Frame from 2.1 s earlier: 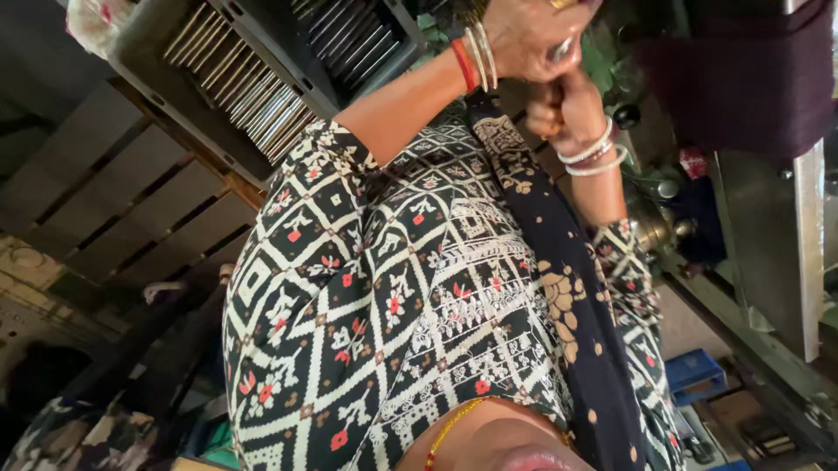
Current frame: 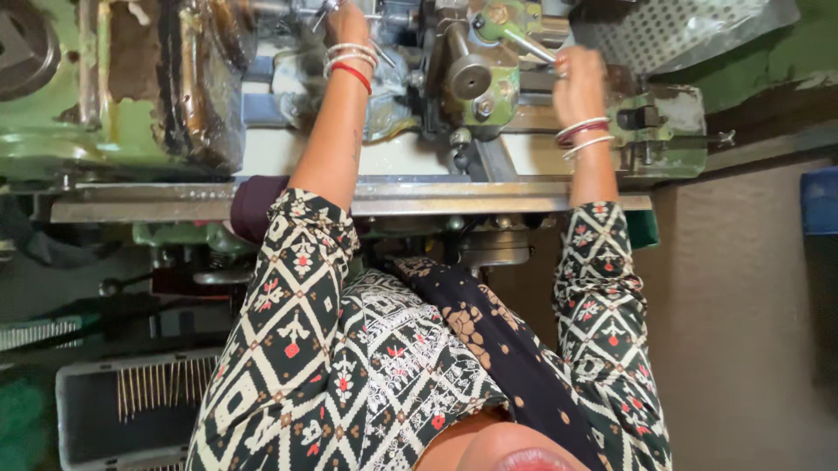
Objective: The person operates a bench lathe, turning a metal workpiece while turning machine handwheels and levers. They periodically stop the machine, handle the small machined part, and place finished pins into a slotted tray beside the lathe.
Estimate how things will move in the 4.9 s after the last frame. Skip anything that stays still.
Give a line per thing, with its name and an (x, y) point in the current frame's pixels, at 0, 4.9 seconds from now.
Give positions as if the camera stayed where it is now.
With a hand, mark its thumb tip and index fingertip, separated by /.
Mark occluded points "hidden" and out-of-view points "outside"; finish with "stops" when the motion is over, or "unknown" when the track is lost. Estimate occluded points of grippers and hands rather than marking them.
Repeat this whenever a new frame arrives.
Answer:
lathe lever with black knob: (526, 44) (551, 45)
left hand: outside (176, 115)/(146, 104)
right hand: (574, 60)/(568, 51) (568, 226)/(567, 226)

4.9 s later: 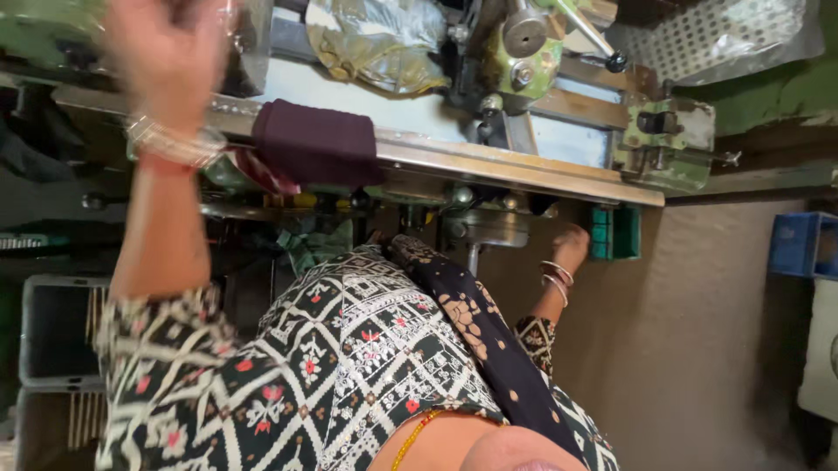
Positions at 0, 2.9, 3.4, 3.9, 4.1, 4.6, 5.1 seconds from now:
steel shaft with bored end: hidden hidden hidden hidden (281, 182) (264, 167) (297, 207)
right hand: (569, 216)/(567, 216) (401, 156)/(399, 157) (411, 156)/(408, 157) (302, 164)/(305, 174) (277, 165)/(273, 183) (291, 150)/(286, 161) (299, 191)/(319, 222)

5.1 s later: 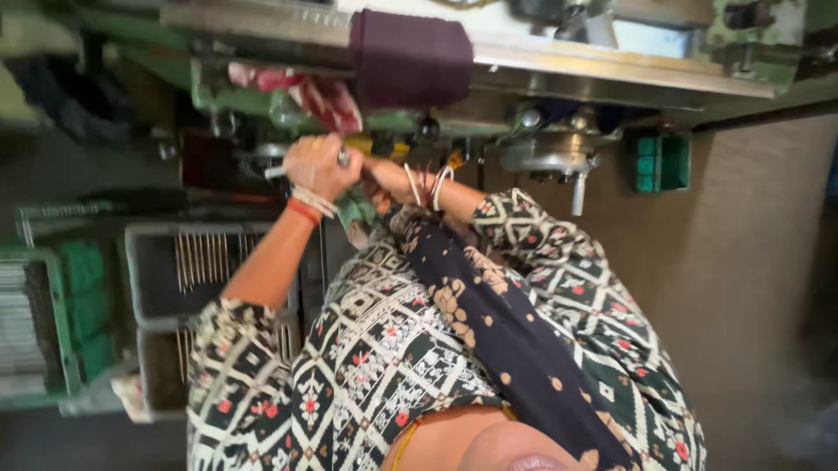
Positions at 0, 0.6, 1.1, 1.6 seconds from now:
steel shaft with bored end: (343, 158) (253, 182) (254, 127) outside
left hand: (350, 143)/(334, 151) (275, 150)/(257, 182) (298, 68)/(256, 103) outside
right hand: (344, 141)/(367, 173) (427, 139)/(425, 145) (598, 41)/(592, 48) outside

